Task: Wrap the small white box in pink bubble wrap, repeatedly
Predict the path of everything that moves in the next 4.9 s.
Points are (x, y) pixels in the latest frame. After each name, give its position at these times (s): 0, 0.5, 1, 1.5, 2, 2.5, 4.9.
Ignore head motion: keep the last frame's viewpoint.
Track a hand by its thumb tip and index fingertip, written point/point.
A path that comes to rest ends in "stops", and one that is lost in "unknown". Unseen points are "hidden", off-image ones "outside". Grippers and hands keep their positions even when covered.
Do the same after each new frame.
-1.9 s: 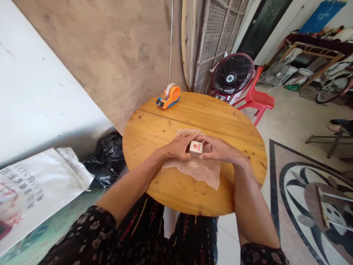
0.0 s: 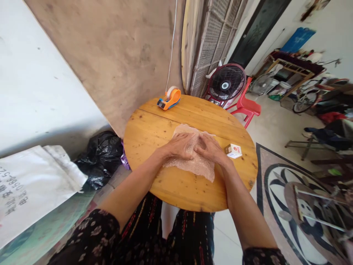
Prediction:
left hand: (192, 158)/(196, 135) (191, 154)/(190, 135) (191, 158)/(192, 136) (191, 158)/(192, 136) (190, 154)/(194, 139) (191, 153)/(192, 140) (191, 160)/(194, 148)
right hand: (196, 148)/(199, 135) (197, 150)/(201, 137) (204, 141)/(202, 140) (194, 146)/(193, 137) (192, 149)/(193, 137) (203, 146)/(197, 140) unknown

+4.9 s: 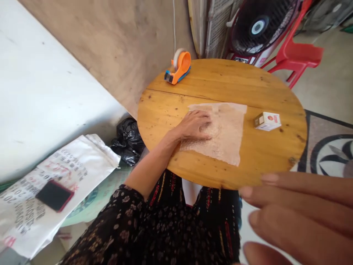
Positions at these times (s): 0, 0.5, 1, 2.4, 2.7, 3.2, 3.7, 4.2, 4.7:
small white box: (268, 121) (268, 121) (268, 121) (264, 121) (282, 120) (214, 123) (212, 124) stops
pink bubble wrap sheet: (215, 132) (216, 134) (209, 134) (211, 135) (211, 134) (208, 136) stops
left hand: (209, 137)/(212, 123) (209, 139)/(212, 123) (210, 138)/(212, 122) (209, 138)/(209, 121) (209, 138)/(209, 120) (208, 138)/(210, 119) (199, 130)/(210, 116) (199, 130)/(210, 120) (202, 129)/(211, 123)

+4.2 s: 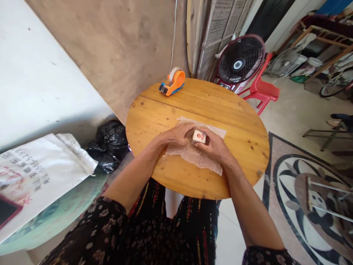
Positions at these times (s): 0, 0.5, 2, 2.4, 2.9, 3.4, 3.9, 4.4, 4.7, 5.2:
pink bubble wrap sheet: (196, 148) (195, 149) (198, 137) (200, 137) (201, 137) (202, 137) (200, 136) stops
right hand: (196, 144)/(196, 129) (199, 145)/(197, 131) (205, 136)/(203, 139) (205, 135)/(205, 138) (206, 134)/(209, 139) (206, 134)/(209, 138) (206, 134)/(207, 134) (206, 136)/(200, 135) (201, 136)/(200, 136) (201, 136)/(200, 137)

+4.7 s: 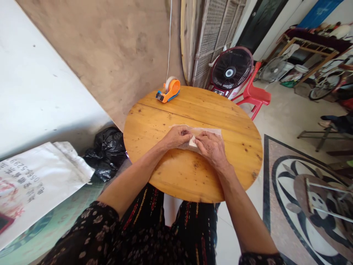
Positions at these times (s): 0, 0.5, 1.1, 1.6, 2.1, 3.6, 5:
pink bubble wrap sheet: (195, 139) (193, 139) (192, 139) (193, 140) (193, 139) (197, 135) (206, 143)
left hand: (191, 136)/(190, 139) (183, 136)/(178, 137) (184, 139)/(180, 137) (187, 138)/(183, 137) (189, 138)/(184, 137) (195, 141)/(196, 144) (198, 145)/(200, 146)
right hand: (196, 140)/(195, 140) (196, 140)/(195, 141) (196, 141)/(195, 141) (196, 141)/(196, 142) (197, 141)/(196, 142) (198, 142)/(195, 141) (214, 146)/(215, 146)

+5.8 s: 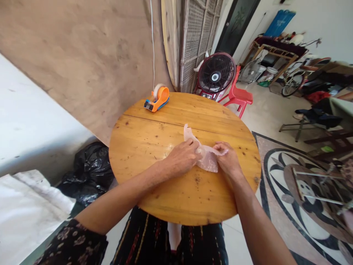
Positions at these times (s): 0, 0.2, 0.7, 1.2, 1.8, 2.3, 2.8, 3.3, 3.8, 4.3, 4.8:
pink bubble wrap sheet: (204, 153) (205, 149) (202, 150) (202, 151) (200, 148) (196, 144) (194, 144) (192, 143) (193, 139) (195, 140) (196, 138)
left hand: (196, 158)/(196, 159) (196, 158)/(199, 158) (196, 158)/(200, 157) (196, 157)/(199, 157) (197, 156)/(200, 155) (197, 155)/(199, 152) (190, 157)/(196, 155) (198, 156)/(195, 157) stops
right hand: (212, 150)/(212, 152) (213, 147)/(213, 145) (212, 151)/(213, 155) (208, 156)/(210, 154) (208, 149)/(210, 144) (200, 146)/(203, 139) (199, 151)/(200, 136) (200, 148)/(198, 132) (201, 135)/(203, 138) (198, 139)/(197, 123) (202, 128)/(202, 127)

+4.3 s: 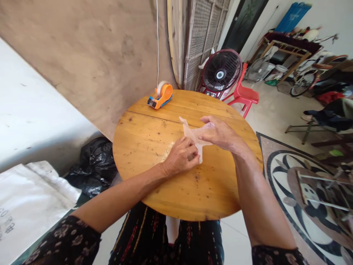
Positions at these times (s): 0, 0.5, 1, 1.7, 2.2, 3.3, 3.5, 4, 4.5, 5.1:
pink bubble wrap sheet: (196, 138) (198, 136) (200, 137) (203, 139) (203, 138) (207, 138) (206, 138) (206, 138) (205, 139) (202, 143)
right hand: (200, 137)/(199, 121) (204, 126)/(204, 125) (203, 125)/(205, 128) (202, 124)/(203, 126) (204, 121)/(206, 127) (216, 127)/(215, 123) (215, 127)/(211, 122) (214, 132)/(205, 127) (214, 125)/(211, 127) (207, 120)/(203, 129)

